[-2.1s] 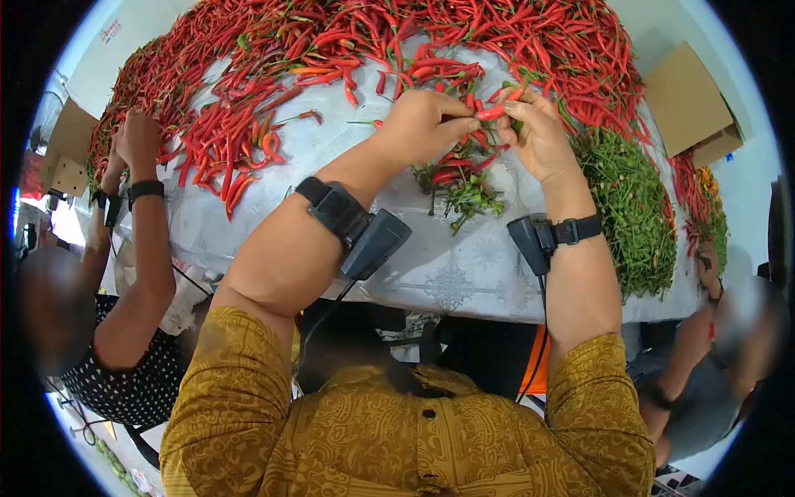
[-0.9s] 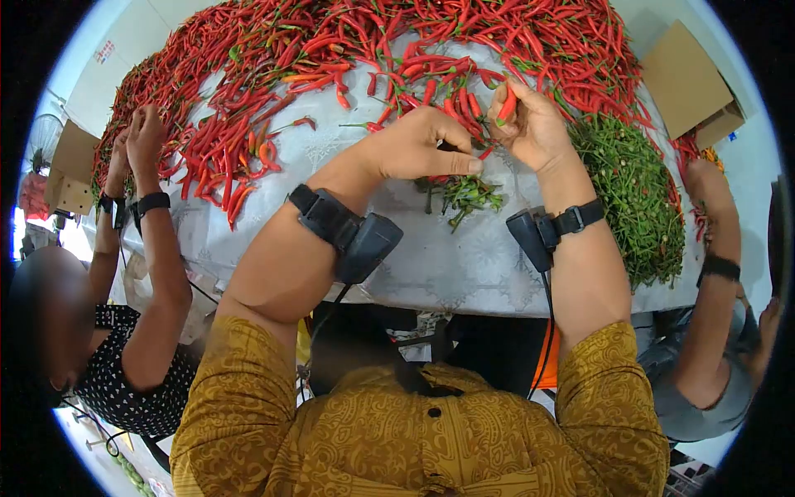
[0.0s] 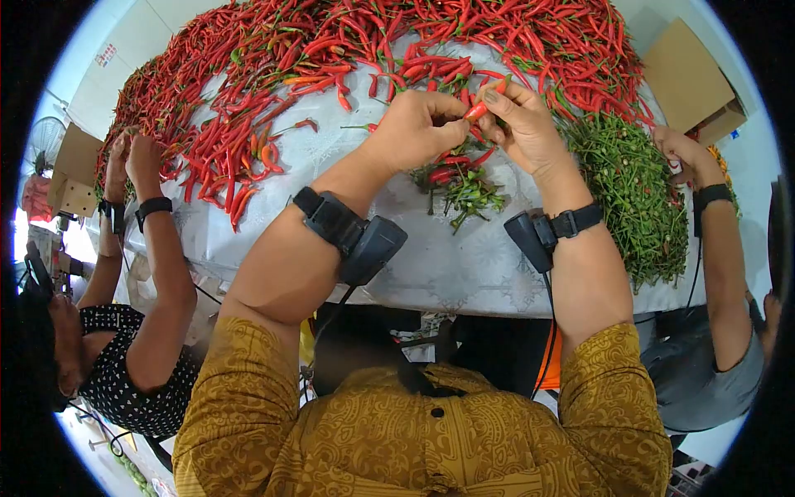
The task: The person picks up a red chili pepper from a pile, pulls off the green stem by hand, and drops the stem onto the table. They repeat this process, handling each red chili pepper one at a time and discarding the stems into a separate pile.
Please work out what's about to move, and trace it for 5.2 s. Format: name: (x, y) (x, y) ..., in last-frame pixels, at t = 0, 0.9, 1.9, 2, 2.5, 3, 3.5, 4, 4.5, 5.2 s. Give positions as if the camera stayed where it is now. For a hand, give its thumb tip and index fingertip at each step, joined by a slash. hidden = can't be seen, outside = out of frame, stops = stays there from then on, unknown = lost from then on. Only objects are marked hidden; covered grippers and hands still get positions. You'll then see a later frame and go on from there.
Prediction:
bunch of red chili peppers: (479, 109) (480, 104) (485, 106) (484, 106) (479, 97) (483, 94) (557, 105) (516, 107) (504, 103) (503, 102)
left hand: (464, 129)/(468, 128) (459, 123)/(469, 122) (464, 127)/(466, 129) (463, 126)/(464, 127) (455, 121)/(458, 119) (464, 119)/(461, 124) (465, 124)/(458, 140) (458, 104)/(453, 97) (467, 119)/(462, 108) (462, 117)/(456, 124)
right hand: (490, 93)/(483, 98) (497, 83)/(486, 98) (483, 100)/(475, 101) (481, 98)/(474, 101) (472, 96)/(463, 100) (480, 91)/(468, 96) (556, 80)/(554, 83) (509, 114)/(506, 103) (481, 110)/(476, 94) (478, 100)/(471, 93)

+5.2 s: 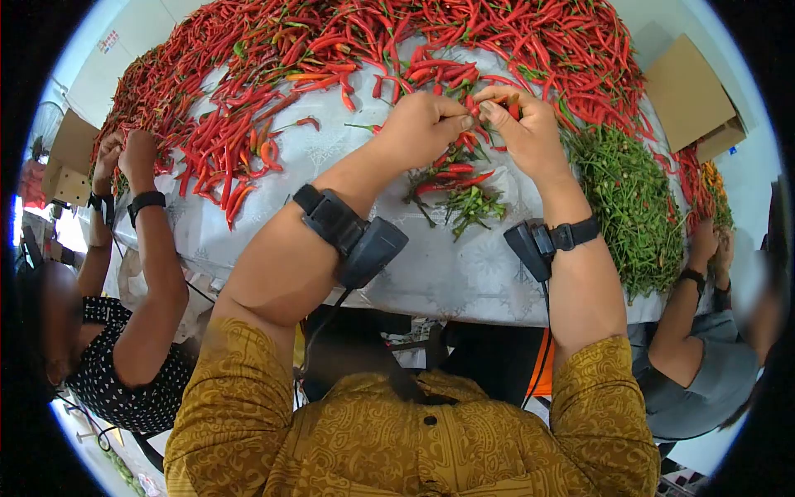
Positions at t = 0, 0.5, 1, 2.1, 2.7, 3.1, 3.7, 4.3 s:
bunch of red chili peppers: (511, 111) (515, 110) (530, 113) (515, 113) (510, 114) (521, 120) (505, 120) (514, 114)
left hand: (468, 123)/(461, 130) (471, 125)/(468, 132) (485, 141)/(477, 144) (480, 132)/(477, 113) (468, 125)/(472, 125) (475, 130)/(478, 135) (477, 130)/(475, 138) (473, 121)/(469, 110)
right hand: (487, 108)/(479, 100) (491, 104)/(482, 102) (520, 90)/(511, 89) (496, 120)/(492, 111) (491, 126)/(484, 116) (511, 112)/(502, 102) (496, 125)/(491, 108) (486, 122)/(484, 109)

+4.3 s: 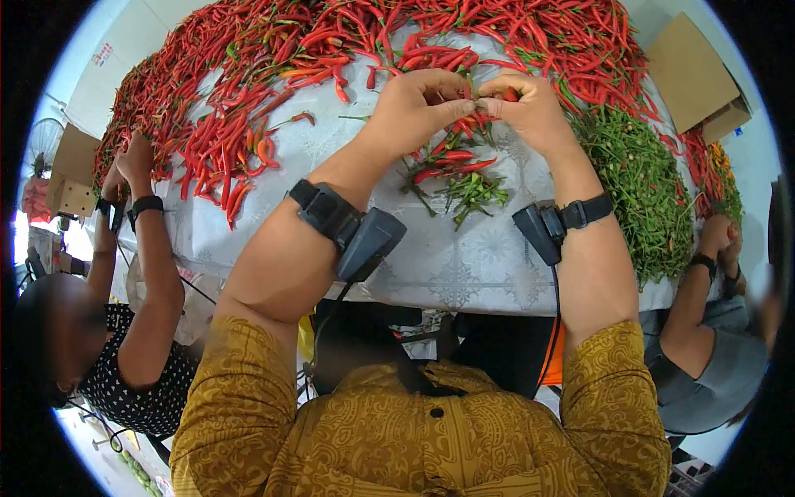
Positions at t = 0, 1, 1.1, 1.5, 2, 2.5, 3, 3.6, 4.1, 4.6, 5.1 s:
bunch of red chili peppers: (511, 96) (519, 90) (525, 87) (518, 76) (512, 89) (517, 92) (511, 72) (505, 73) (506, 86) stops
left hand: (468, 105)/(464, 95) (462, 100)/(459, 93) (463, 103)/(461, 93) (464, 104)/(461, 103) (467, 106)/(470, 105) (482, 139)/(477, 142) (471, 111)/(472, 110) (466, 110)/(463, 110) (460, 111)/(468, 110) (463, 101)/(467, 106) (458, 110)/(464, 109)
right hand: (482, 106)/(480, 92) (501, 65)/(500, 70) (510, 60)/(509, 68) (489, 75)/(483, 73) (500, 67)/(481, 75) (518, 59)/(504, 74) (489, 70)/(476, 80) (489, 70)/(476, 81) (505, 62)/(488, 74) (490, 71)/(476, 77) (488, 82)/(477, 81)

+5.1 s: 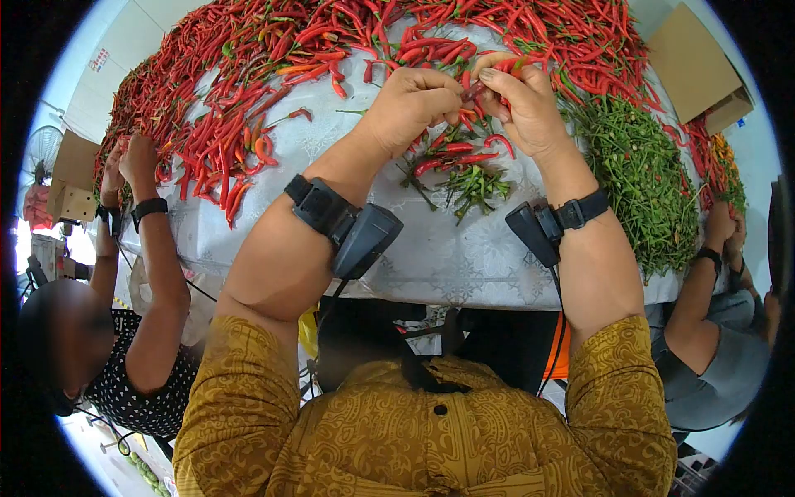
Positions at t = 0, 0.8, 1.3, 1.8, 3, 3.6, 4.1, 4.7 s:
bunch of red chili peppers: (507, 73) (506, 83) (521, 89) (505, 120) (511, 67) (503, 66) (508, 80) (508, 90)
left hand: (457, 102)/(463, 101) (447, 101)/(460, 106) (461, 89)/(460, 99) (441, 75)/(447, 65) (463, 92)/(463, 80) (464, 102)/(460, 100) (466, 105)/(467, 104) (479, 135)/(470, 140)
right hand: (486, 72)/(476, 72) (503, 66)/(491, 73) (517, 59)/(509, 80) (502, 140)/(503, 131) (489, 81)/(487, 79) (478, 68)/(475, 71) (485, 63)/(478, 76) (494, 59)/(487, 76)

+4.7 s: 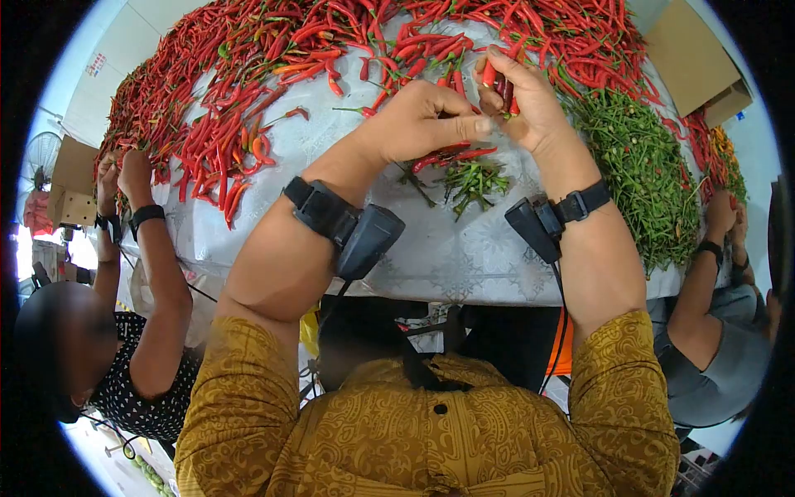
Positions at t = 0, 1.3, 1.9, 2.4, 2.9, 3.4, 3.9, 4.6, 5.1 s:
bunch of red chili peppers: (504, 84) (516, 75) (521, 66) (521, 66) (517, 79) (522, 80) (520, 72) (515, 71) (518, 80)
long red chili pepper: (458, 84) (468, 72) (478, 71) (485, 74) (502, 76) (513, 75) hidden hidden hidden
small orange-red chili pepper: hidden hidden hidden hidden hidden hidden hidden (454, 52) (477, 70)
green chili stem: hidden hidden hidden (463, 88) (488, 129) (487, 224) stops
left hand: (476, 130)/(468, 135) (449, 80)/(453, 50) (463, 93)/(466, 83) (463, 99)/(461, 103) (482, 134)/(481, 139) (454, 123)/(470, 105) (441, 128)/(462, 120) (442, 67)/(441, 51) (462, 84)/(463, 67)
right hand: (490, 54)/(483, 71) (492, 82)/(485, 81) (485, 69)/(473, 55) (495, 53)/(490, 57) (509, 50)/(502, 59) (516, 46)/(514, 53) (497, 61)/(505, 59) (489, 70)/(481, 61) (492, 61)/(483, 58)

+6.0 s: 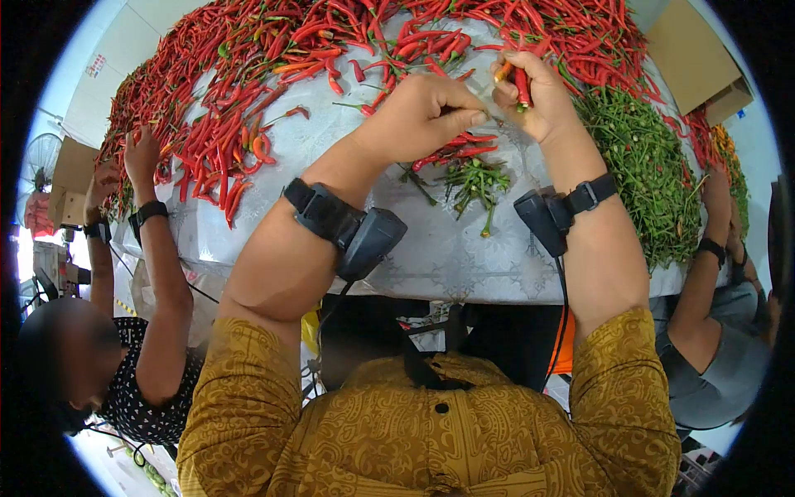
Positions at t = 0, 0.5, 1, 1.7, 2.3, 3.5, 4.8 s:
curved bright red chili pepper: hidden (464, 132) (469, 55) (481, 74) (492, 74) (511, 72) (512, 77)
left hand: (481, 121)/(479, 116) (431, 118)/(451, 104) (435, 79)/(434, 69) (451, 95)/(445, 93) (467, 100)/(464, 101) (461, 125)/(469, 115) (419, 109)/(443, 99)
right hand: (506, 53)/(498, 61) (510, 54)/(512, 54) (519, 53)/(516, 52) (488, 66)/(482, 58) (498, 56)/(492, 57) (519, 49)/(514, 56) (512, 51)/(505, 57)

